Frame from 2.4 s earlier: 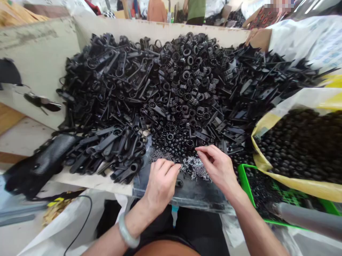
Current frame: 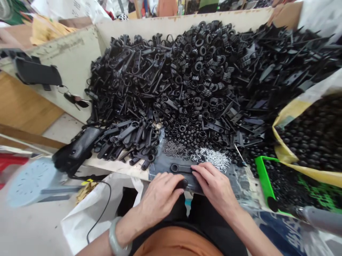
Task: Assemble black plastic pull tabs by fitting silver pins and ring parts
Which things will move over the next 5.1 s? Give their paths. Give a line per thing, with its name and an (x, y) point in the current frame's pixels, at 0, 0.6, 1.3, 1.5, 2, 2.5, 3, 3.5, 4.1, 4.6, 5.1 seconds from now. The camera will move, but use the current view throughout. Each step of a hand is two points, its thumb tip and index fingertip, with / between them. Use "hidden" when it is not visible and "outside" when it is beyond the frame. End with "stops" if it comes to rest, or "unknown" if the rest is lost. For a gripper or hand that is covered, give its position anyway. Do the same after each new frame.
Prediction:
black plastic pull tab with ring end: (181, 169) (188, 165) (195, 163) (193, 162) (196, 163) (194, 164) (196, 166) (195, 164) (194, 166) (201, 168) (199, 171)
black plastic pull tab with ring end: (181, 183) (193, 180) (196, 176) (196, 176) (196, 174) (197, 175) (196, 175) (194, 173) (193, 175) (200, 175) (204, 180)
left hand: (179, 187)/(184, 180) (187, 182)/(196, 172) (191, 176)/(197, 171) (192, 177)/(198, 173) (195, 176)/(199, 169) (195, 176)/(198, 162) (193, 175)/(197, 162) (194, 175)/(196, 160) (193, 175)/(197, 161) (197, 177)/(203, 165) (199, 178)/(201, 180)
right hand: (198, 170)/(193, 167) (202, 165)/(195, 165) (206, 160)/(198, 156) (192, 151)/(189, 148) (211, 170)/(205, 165) (203, 170)/(198, 166) (199, 165)/(202, 173) (200, 167)/(198, 168) (201, 168)/(197, 166) (211, 145)/(212, 147) (210, 184)/(207, 176)

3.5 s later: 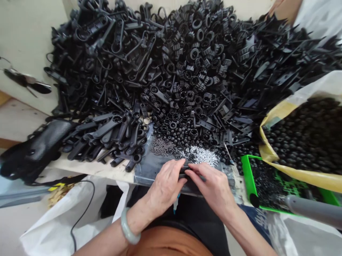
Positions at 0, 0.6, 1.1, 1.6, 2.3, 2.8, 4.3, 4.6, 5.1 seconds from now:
black plastic pull tab with ring end: (184, 166) (183, 167) (190, 169) (188, 173) (189, 173) (189, 171) stops
black plastic pull tab with ring end: (183, 176) (181, 177) (189, 177) (192, 182) stops
left hand: (182, 177)/(186, 161) (181, 177)/(187, 163) (186, 179)/(193, 167) (187, 180)/(190, 181) (188, 178)/(187, 183) (188, 179)/(187, 182) (187, 175)/(193, 167) stops
right hand: (190, 169)/(187, 169) (190, 170)/(186, 167) (201, 145)/(201, 146) (199, 186)/(196, 178) (193, 181)/(192, 185) (206, 181)/(201, 174) (221, 183)/(211, 173) (224, 187)/(214, 178) (219, 184)/(207, 173)

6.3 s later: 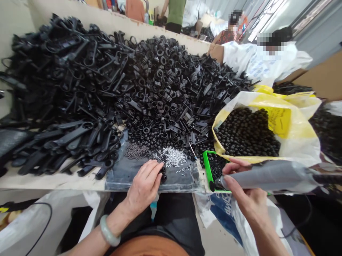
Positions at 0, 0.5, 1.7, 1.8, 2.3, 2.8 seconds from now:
black plastic pull tab with ring end: (162, 171) (163, 170) hidden hidden hidden (153, 183)
gray electric screwdriver: (270, 177) (243, 163) (234, 158) (230, 155) (205, 150) (207, 152)
left hand: (158, 174)/(164, 164) (157, 173)/(166, 163) (160, 173)/(167, 165) (161, 173)/(169, 165) (163, 170)/(168, 171) (164, 172)/(169, 173)
right hand: (224, 173)/(227, 161) (209, 156)/(217, 160) (208, 153)/(212, 153) (207, 152)/(209, 153) (186, 148)/(187, 149) (188, 152)/(189, 151)

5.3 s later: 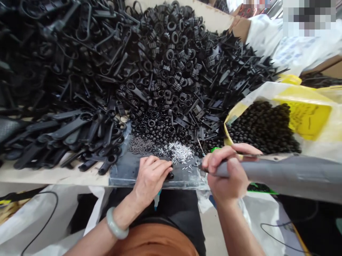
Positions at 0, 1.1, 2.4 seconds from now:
gray electric screwdriver: hidden (239, 168) (235, 179)
left hand: (170, 168)/(172, 164) (167, 179)/(171, 176) (173, 178)/(173, 175)

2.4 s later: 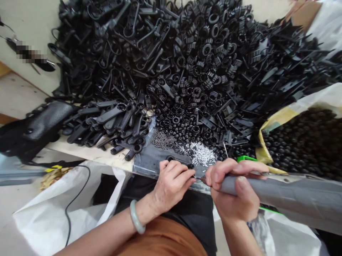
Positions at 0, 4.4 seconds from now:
left hand: (194, 177)/(195, 173) (94, 199)/(103, 193)
right hand: (238, 175)/(240, 173) (223, 164)/(219, 165)

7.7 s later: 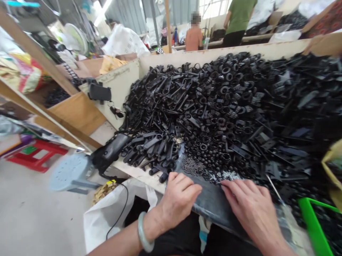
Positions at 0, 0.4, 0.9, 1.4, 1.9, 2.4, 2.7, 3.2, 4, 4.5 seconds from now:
black plastic pull tab with ring end: (166, 173) (167, 169) (187, 160) (208, 186) (202, 194) (213, 215) (205, 207) (212, 210) (215, 202) (218, 203)
black plastic pull tab with ring end: hidden hidden hidden hidden (186, 189) (201, 194) (207, 192) (213, 197) (216, 193) (217, 192)
left hand: (197, 189)/(199, 190) (158, 169)/(161, 169) (169, 141)/(160, 142) unknown
right hand: (223, 185)/(219, 185) (177, 170)/(176, 163) (193, 172)/(189, 166) (221, 207)/(206, 196) (213, 205)/(206, 197) (213, 213)/(210, 195) (220, 194)/(214, 195) (222, 204)/(217, 194) (250, 170)/(243, 171) (250, 176)/(248, 175)

